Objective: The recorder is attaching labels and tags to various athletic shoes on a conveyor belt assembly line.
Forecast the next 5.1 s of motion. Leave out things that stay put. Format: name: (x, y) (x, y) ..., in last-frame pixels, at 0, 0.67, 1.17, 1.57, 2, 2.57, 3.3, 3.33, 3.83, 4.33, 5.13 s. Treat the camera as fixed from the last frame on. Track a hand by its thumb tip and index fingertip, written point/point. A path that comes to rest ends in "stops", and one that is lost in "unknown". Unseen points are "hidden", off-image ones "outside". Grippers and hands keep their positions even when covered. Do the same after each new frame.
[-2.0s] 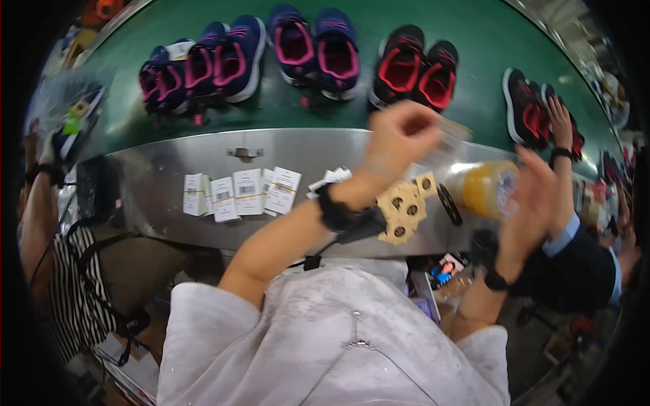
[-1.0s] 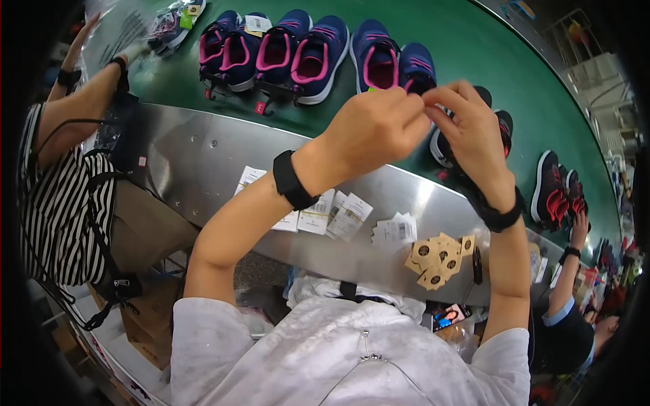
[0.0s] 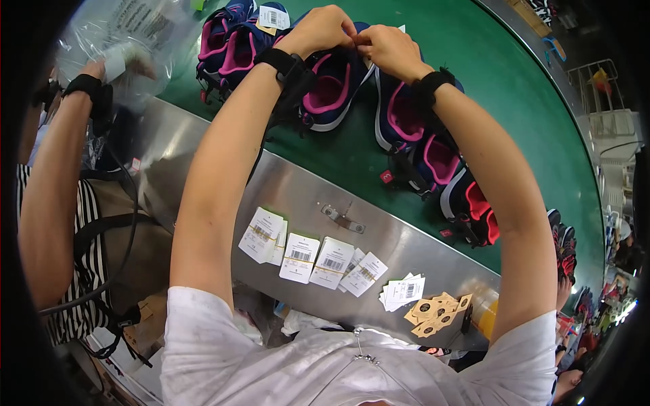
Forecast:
pair of navy and pink sneakers: (418, 127) (418, 127) (418, 127) (418, 127) (418, 127) (467, 125) (511, 235) stops
white and green barcode tag with brown label: (398, 32) (349, 44) (338, 43) (332, 40) (331, 39) (309, 61) stops
white and green barcode tag: (407, 290) (407, 290) (407, 290) (407, 290) (407, 290) (407, 290) (407, 290) (408, 287) (424, 313) (482, 330) (511, 324)
brown tag with round black logo: hidden hidden hidden hidden hidden hidden hidden hidden (439, 304) (485, 326) (519, 315)
left hand: (355, 45)/(352, 37) (334, 24)/(342, 21) (337, 30)/(331, 16) (326, 27)/(321, 14) (318, 24)/(312, 8) (328, 89)/(334, 71) (414, 280)/(410, 269) (412, 279)/(408, 268) (418, 303)/(418, 301) (476, 324)/(484, 318) (511, 318)/(518, 310)
right hand: (364, 48)/(362, 46) (365, 20)/(357, 19) (346, 21)/(343, 17) (334, 20)/(330, 17) (333, 36)/(342, 25) (535, 134)/(505, 109) (453, 279)/(461, 273) (445, 286)/(452, 280) (445, 309)/(442, 303) (520, 332)/(523, 332) (537, 362)/(543, 350)

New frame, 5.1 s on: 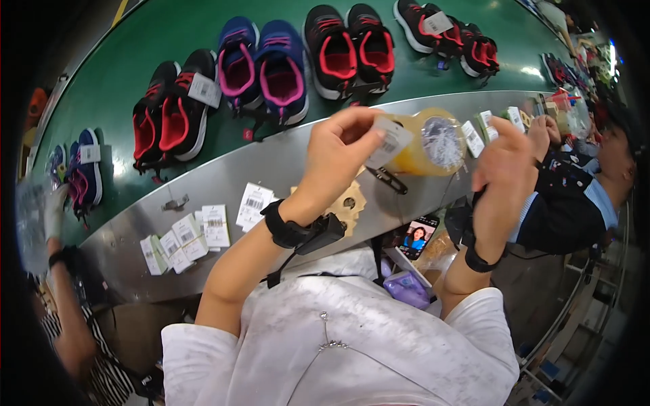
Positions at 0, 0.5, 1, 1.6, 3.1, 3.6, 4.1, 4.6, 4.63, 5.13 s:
white and green barcode tag: (388, 142) (300, 162) (248, 116) hidden (214, 72) (209, 75) (207, 88) (204, 101) stops
brown tag with round black logo: (398, 124) (331, 138) (292, 112) hidden hidden hidden hidden hidden hidden hidden
white and green barcode tag: (437, 23) (437, 23) (437, 23) (437, 23) (437, 23) (437, 23) (382, 10) (268, 122) (263, 125) (319, 195)
left hand: (387, 137)/(391, 121) (312, 144)/(312, 139) (292, 152)/(296, 142) (264, 55)/(269, 56) (231, 53)/(228, 37) (218, 61)/(211, 45) (222, 68)/(223, 55) (277, 109)/(293, 100) (268, 113)/(286, 105) (315, 184)/(316, 178)
right hand: (500, 155)/(494, 130) (338, 145)/(336, 120) (323, 126)/(315, 120) (292, 7)/(281, 3) (236, 44)/(239, 38) (224, 50)/(227, 42) outside (326, 165)/(328, 156) (325, 175)/(326, 164) (342, 169)/(333, 172)

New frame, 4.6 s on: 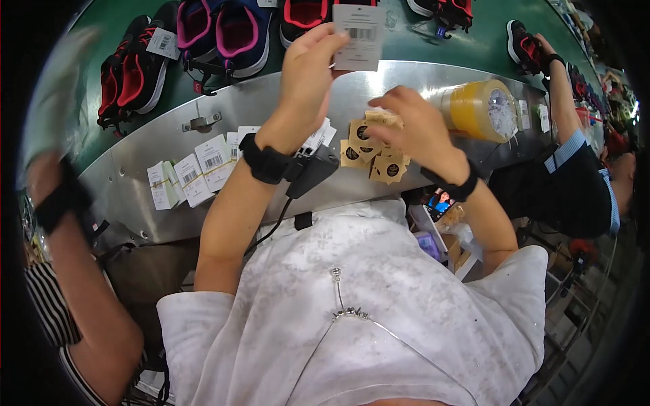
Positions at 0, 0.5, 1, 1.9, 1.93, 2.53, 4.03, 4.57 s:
white and green barcode tag: (357, 38) (389, 133) (475, 131) (516, 100) (514, 98) (516, 33) outside outside
brown tag with round black logo: (383, 119) (402, 113) (463, 130) (512, 90) (511, 89) hidden hidden hidden
left hand: (349, 31)/(365, 30) (381, 122)/(380, 116) (463, 125)/(469, 115) (498, 88)/(497, 76) (498, 87)/(495, 76) (491, 44)/(493, 37) outside outside
right hand: (383, 115)/(385, 104) (412, 110)/(398, 112) (518, 111)/(522, 103) (517, 102)/(524, 80) (516, 101)/(522, 79) (507, 25)/(502, 15) outside outside

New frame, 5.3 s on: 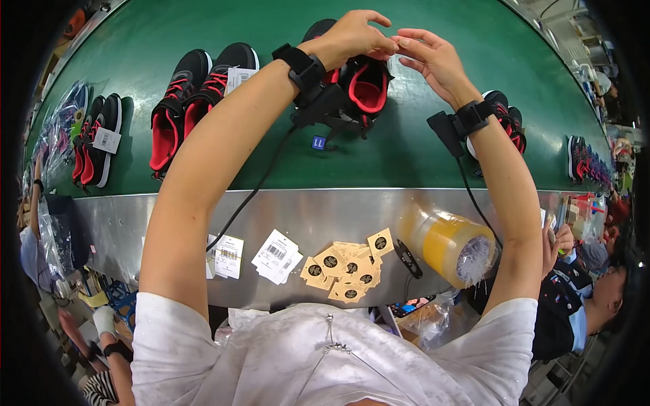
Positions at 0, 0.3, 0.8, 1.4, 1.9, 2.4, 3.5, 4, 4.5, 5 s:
white and green barcode tag: (391, 63) hidden hidden hidden (288, 50) stops
small stack of white and green barcode tags: (277, 257) (277, 257) (277, 257) (277, 257) (268, 255) (292, 322) (313, 317) (325, 307) (328, 300) (327, 292)
left hand: (399, 47)/(391, 28) (381, 48)/(381, 44) (373, 39)/(372, 29) (299, 249)/(286, 215) (277, 258)/(264, 225) (278, 310)/(299, 266) (301, 300)/(310, 270) (313, 292)/(323, 267) (319, 290)/(332, 269) (317, 283)/(328, 267)
right hand: (408, 38)/(400, 34) (393, 35)/(394, 30) (372, 28)/(382, 19) (496, 176)/(502, 134) (347, 313)/(351, 300) (286, 327)/(288, 318) (304, 308)/(315, 302) (312, 305)/(326, 288) (315, 311)/(325, 279) (317, 300)/(322, 277)

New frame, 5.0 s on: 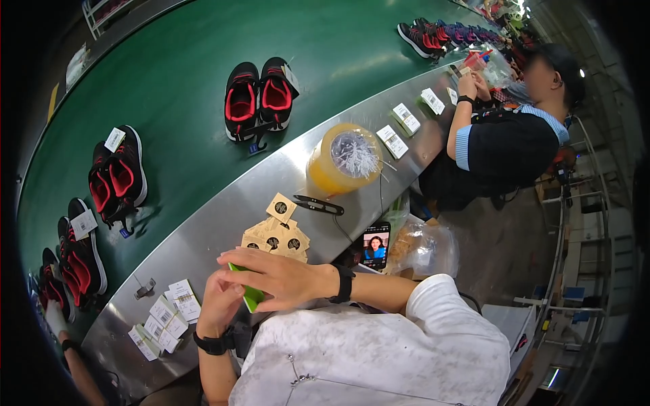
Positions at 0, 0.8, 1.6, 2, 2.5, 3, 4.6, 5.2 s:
small stack of white and green barcode tags: (247, 288) (247, 274) (229, 255) (217, 250) (208, 266) (231, 311) (451, 99) (438, 92)
left hand: (242, 287)/(248, 269) (253, 276)/(246, 252) (233, 257)/(230, 240) (224, 254)/(219, 233) (212, 282)/(197, 261) (231, 334)/(234, 270) (202, 269)/(199, 252) (204, 269)/(201, 256)
right hand: (260, 304)/(226, 275) (263, 292)/(233, 258) (246, 271)/(218, 240) (243, 283)/(212, 240) (243, 274)/(243, 267) (259, 307)/(256, 302) (437, 115)/(430, 101) (405, 120)/(397, 104)

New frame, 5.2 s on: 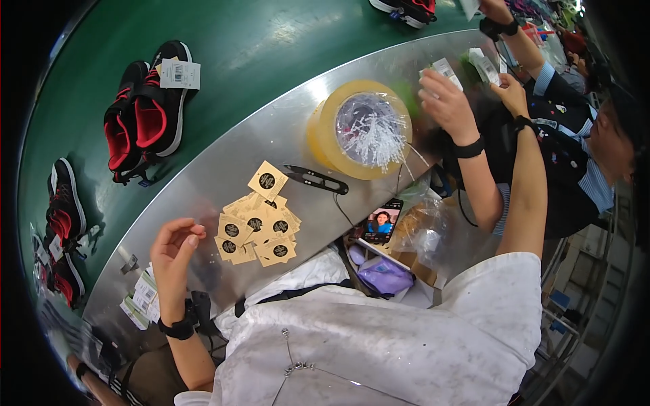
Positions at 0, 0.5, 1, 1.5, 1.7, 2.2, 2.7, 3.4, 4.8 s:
small stack of white and green barcode tags: (487, 69) (485, 67) (479, 76) (487, 70) (498, 54) (242, 280) (254, 296) (255, 254) (271, 220)
thick stack of white and green barcode tags: (482, 67) (482, 67) (477, 76) (484, 75) (494, 64) (241, 290) (253, 293) (251, 253) (263, 270)
left hand: (196, 236)/(194, 221) (195, 240)/(195, 228) (189, 235)/(195, 227) (181, 234)/(191, 226) (190, 227)/(198, 211) (242, 291)/(264, 242) (261, 280)/(251, 202) (281, 271)/(279, 220) (287, 208)/(300, 190)
right hand: (444, 89)/(438, 71) (489, 63)/(494, 61) (480, 75)/(480, 75) (481, 73)/(491, 74) (506, 55)/(497, 50) (252, 277)/(243, 239) (260, 300)/(224, 278) (432, 147)/(434, 130) (430, 187)/(420, 176)

